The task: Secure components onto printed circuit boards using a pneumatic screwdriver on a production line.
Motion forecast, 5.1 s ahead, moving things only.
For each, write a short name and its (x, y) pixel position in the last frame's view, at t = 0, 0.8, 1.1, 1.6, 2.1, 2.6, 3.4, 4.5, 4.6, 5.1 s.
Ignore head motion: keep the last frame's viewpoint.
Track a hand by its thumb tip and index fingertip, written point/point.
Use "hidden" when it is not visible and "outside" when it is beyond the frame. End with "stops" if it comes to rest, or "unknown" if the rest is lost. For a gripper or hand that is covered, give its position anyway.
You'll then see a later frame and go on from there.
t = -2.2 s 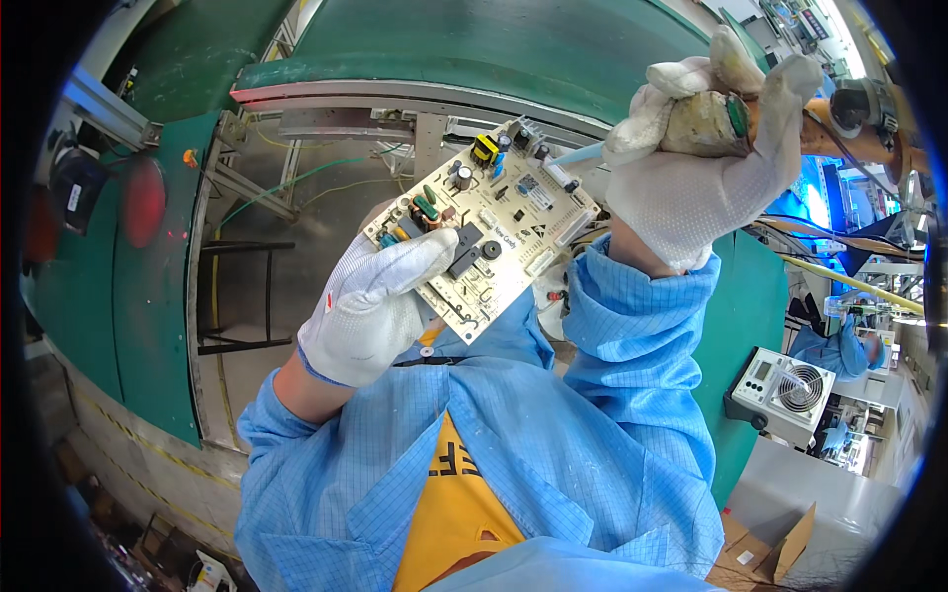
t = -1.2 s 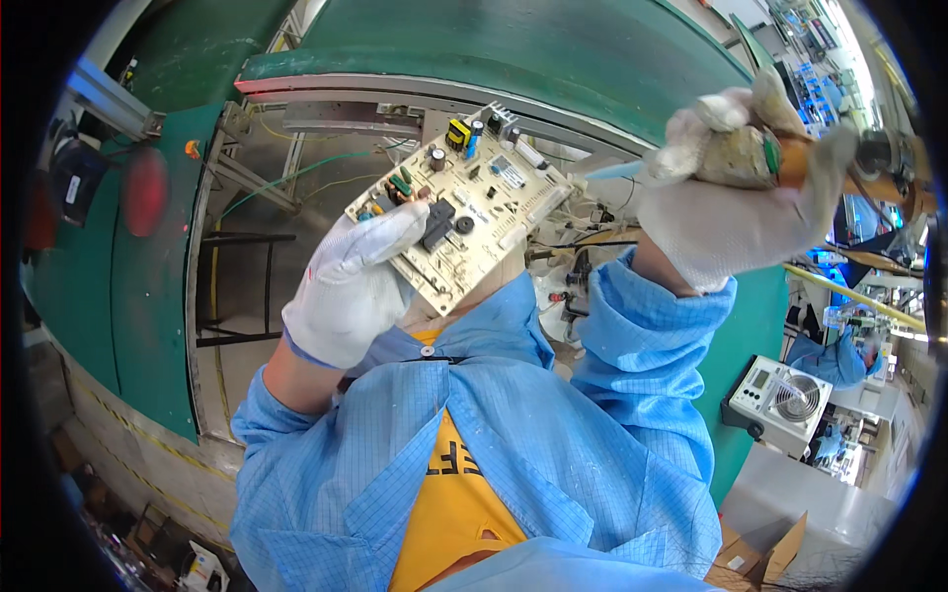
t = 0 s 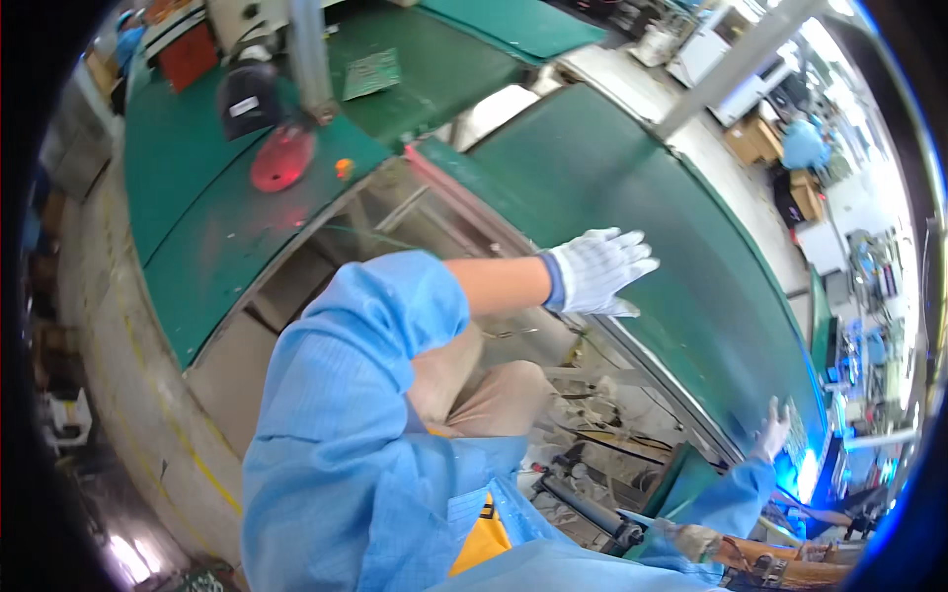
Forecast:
pneumatic tool with blue tip: (696, 543) (696, 543) (696, 543) (696, 543) (696, 543) (721, 482) (726, 445) (723, 447) (721, 444) (702, 424)
cream and green circuit board: (795, 429) (794, 421) (792, 425) (753, 331) (692, 280) (493, 216) (291, 219) (301, 205) (329, 222) (459, 371)
right hand: (774, 398)/(784, 402) (770, 400)/(785, 412) (770, 402)/(776, 414) (718, 330)/(722, 318) (772, 411)/(762, 389) (777, 499)/(799, 423) (765, 437)/(786, 389) (767, 439)/(781, 389) (767, 437)/(781, 382) (764, 422)/(788, 339)

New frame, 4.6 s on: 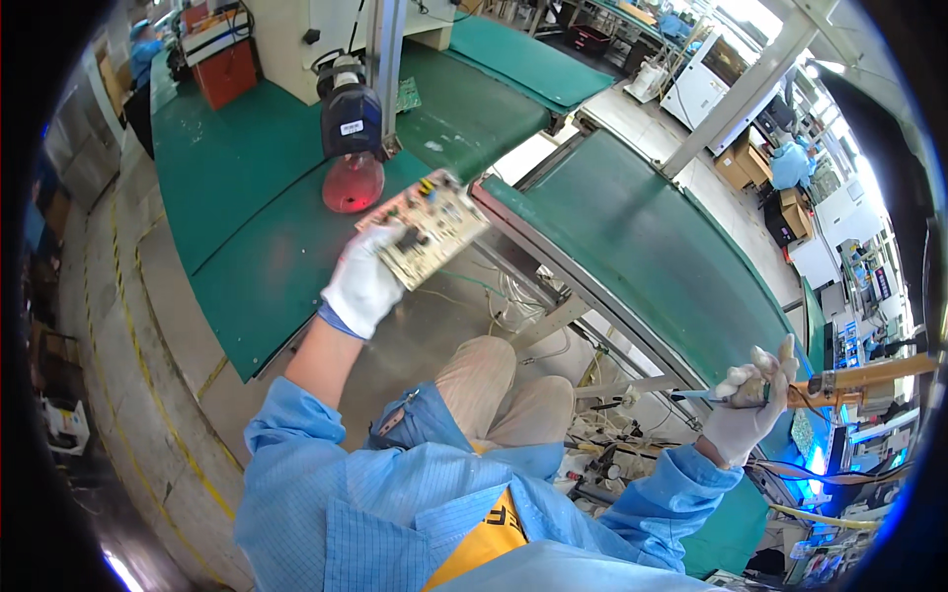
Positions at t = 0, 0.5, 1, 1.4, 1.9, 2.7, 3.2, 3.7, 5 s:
pneumatic tool with blue tip: (751, 392) (740, 361) (738, 335) (733, 313) (728, 314) (736, 315) (738, 314) (738, 323) (738, 332)
cream and green circuit board: (424, 228) (582, 320) (625, 346) (638, 339) (634, 343) (635, 341) (630, 345) (628, 343) (606, 339)
left hand: (399, 228)/(416, 202) (554, 318)/(573, 296) (602, 356)/(623, 323) (616, 347)/(631, 320) (614, 351)/(627, 325) (605, 345)/(618, 319) (600, 342)/(610, 321) (584, 352)/(603, 327) (562, 312)/(578, 309)
right hand: (786, 371)/(787, 337) (781, 339)/(786, 293) (776, 311)/(773, 271) (767, 294)/(759, 251) (765, 310)/(757, 268) (766, 304)/(758, 268) (778, 310)/(759, 280) (777, 316)/(765, 288) (780, 323)/(762, 302)

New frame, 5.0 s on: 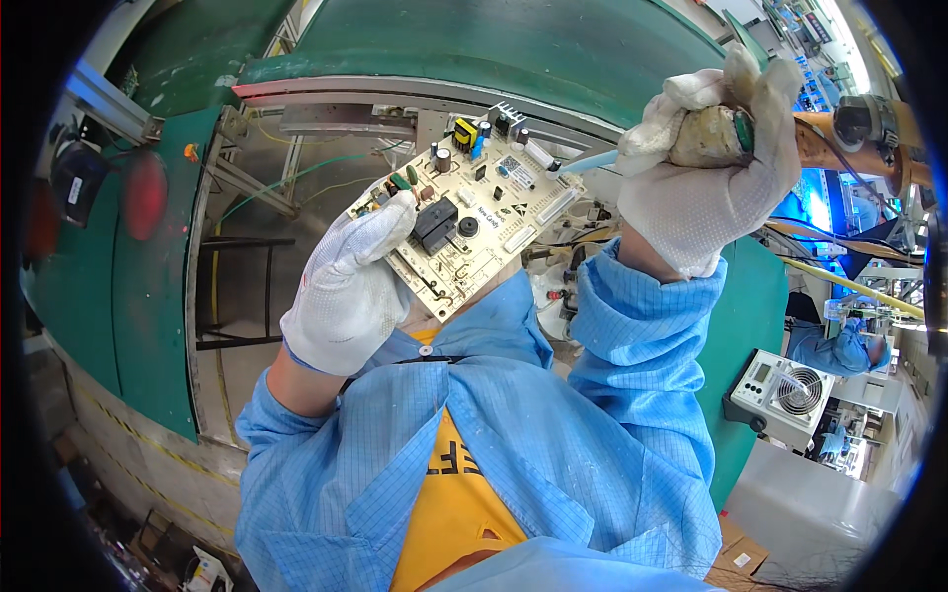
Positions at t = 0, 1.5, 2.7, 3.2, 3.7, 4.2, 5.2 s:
pneumatic tool with blue tip: (711, 136) (809, 327) (809, 327) (809, 327) (809, 327) (809, 327) (770, 309)
cream and green circuit board: (467, 213) (154, 88) stops
cream and green circuit board: hidden (800, 176) (750, 118) (749, 143) (629, 77) (328, 104) (161, 272)
left hand: (380, 212)/(409, 187) (566, 93)/(560, 51) (565, 89)/(553, 50) (563, 103)/(549, 58) (610, 74)/(604, 69) (300, 120)/(321, 89) (158, 298)/(162, 281)
right hand: (788, 100)/(736, 59) (770, 163)/(788, 160) (746, 110)/(755, 108) (741, 144)/(751, 148) (675, 93)/(698, 58) (883, 322)/(860, 203) (836, 227)/(831, 156)

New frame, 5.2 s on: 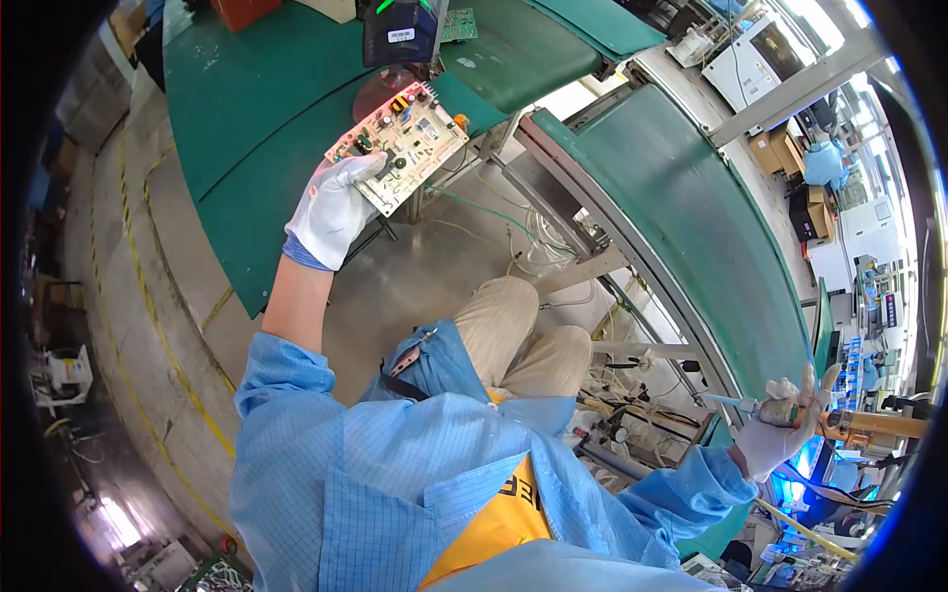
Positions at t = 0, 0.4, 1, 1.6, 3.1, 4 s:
pneumatic tool with blue tip: (781, 413) (782, 414) (782, 407) (787, 355) (779, 310) (776, 311)
cream and green circuit board: (397, 148) (396, 130) (403, 133) (657, 296) (696, 314) (698, 316)
left hand: (366, 159)/(380, 153) (356, 133)/(374, 125) (375, 135)/(393, 121) (629, 297)/(646, 271) (667, 335)/(673, 299) (669, 322)/(671, 299)
right hand: (818, 399)/(829, 369) (819, 399)/(831, 371) (818, 396)/(829, 361) (819, 343)/(825, 301) (810, 310)/(814, 280) (807, 301)/(808, 282)

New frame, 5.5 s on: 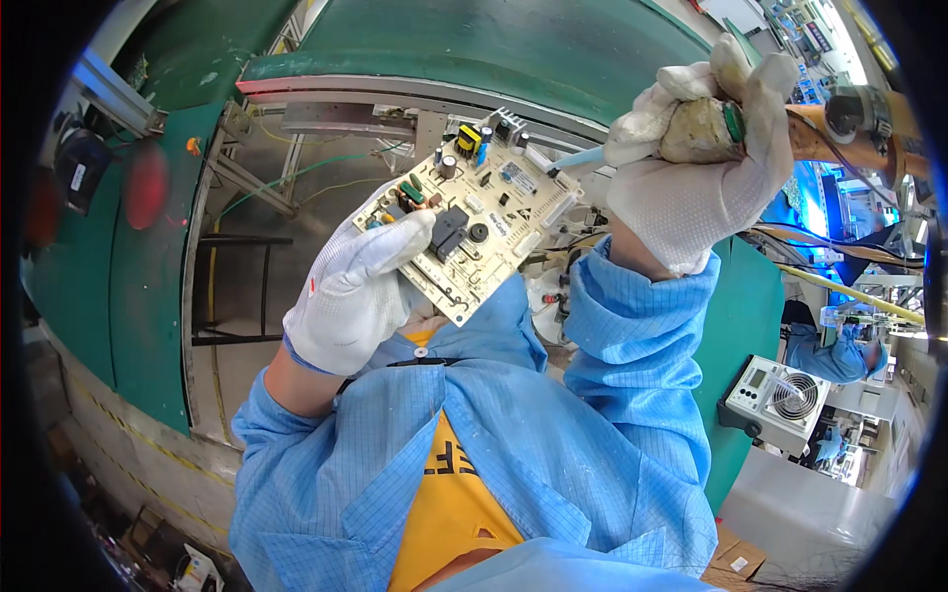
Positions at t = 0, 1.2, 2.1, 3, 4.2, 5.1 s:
pneumatic tool with blue tip: (702, 132) (755, 189) (768, 311) (768, 311) (768, 311) (774, 257)
cream and green circuit board: (471, 218) (369, 117) (152, 79) stops
cream and green circuit board: (792, 185) (792, 185) (792, 185) (795, 189) (572, 29) (171, 240)
left hand: (394, 232)/(420, 200) (350, 181)/(360, 152) (455, 14)/outside (597, 106)/(576, 70) (601, 62)/(592, 43) (156, 265)/(159, 214)
right hand: (767, 96)/(739, 44) (860, 194)/(817, 171) (812, 181)/(796, 161) (774, 165)/(787, 177) (751, 145)/(735, 126) (841, 226)/(824, 167)

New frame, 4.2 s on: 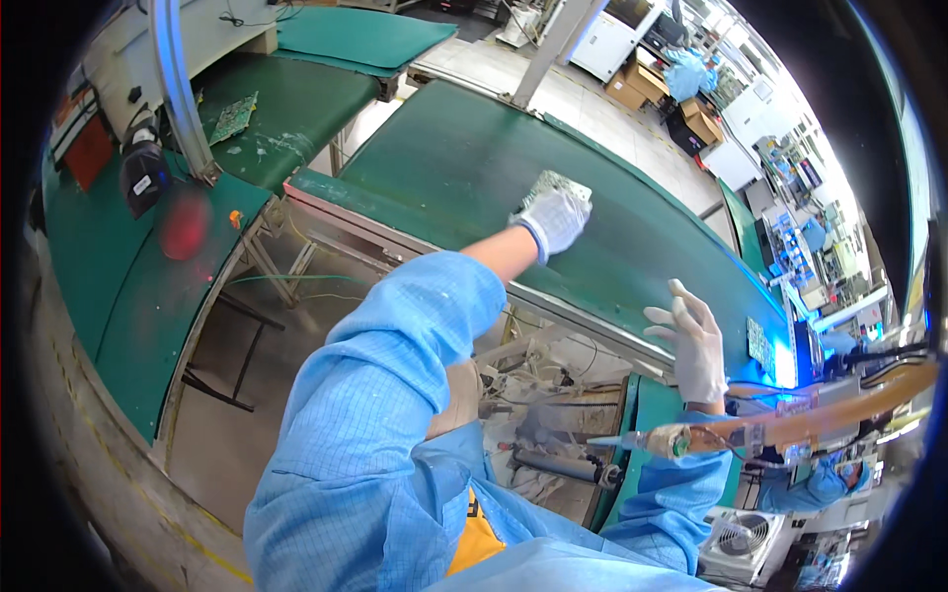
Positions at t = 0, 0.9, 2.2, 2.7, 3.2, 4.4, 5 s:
pneumatic tool with blue tip: (670, 441) (677, 392) (686, 384) (673, 369) (602, 316) (601, 313) (604, 297)
cream and green circuit board: (558, 198) (234, 261) (169, 274) (187, 263) (405, 325) (463, 363) (459, 366)
left hand: (579, 228)/(575, 210) (198, 277)/(210, 240) (131, 284)/(141, 272) (165, 278)/(175, 252) (379, 335)/(404, 292) (447, 363)/(470, 333) (430, 371)/(444, 338)
right hand: (678, 303)/(675, 286) (728, 358)/(730, 312) (745, 365)/(735, 314) (720, 351)/(724, 296) (645, 291)/(637, 215) (662, 298)/(631, 252) (652, 277)/(622, 242)

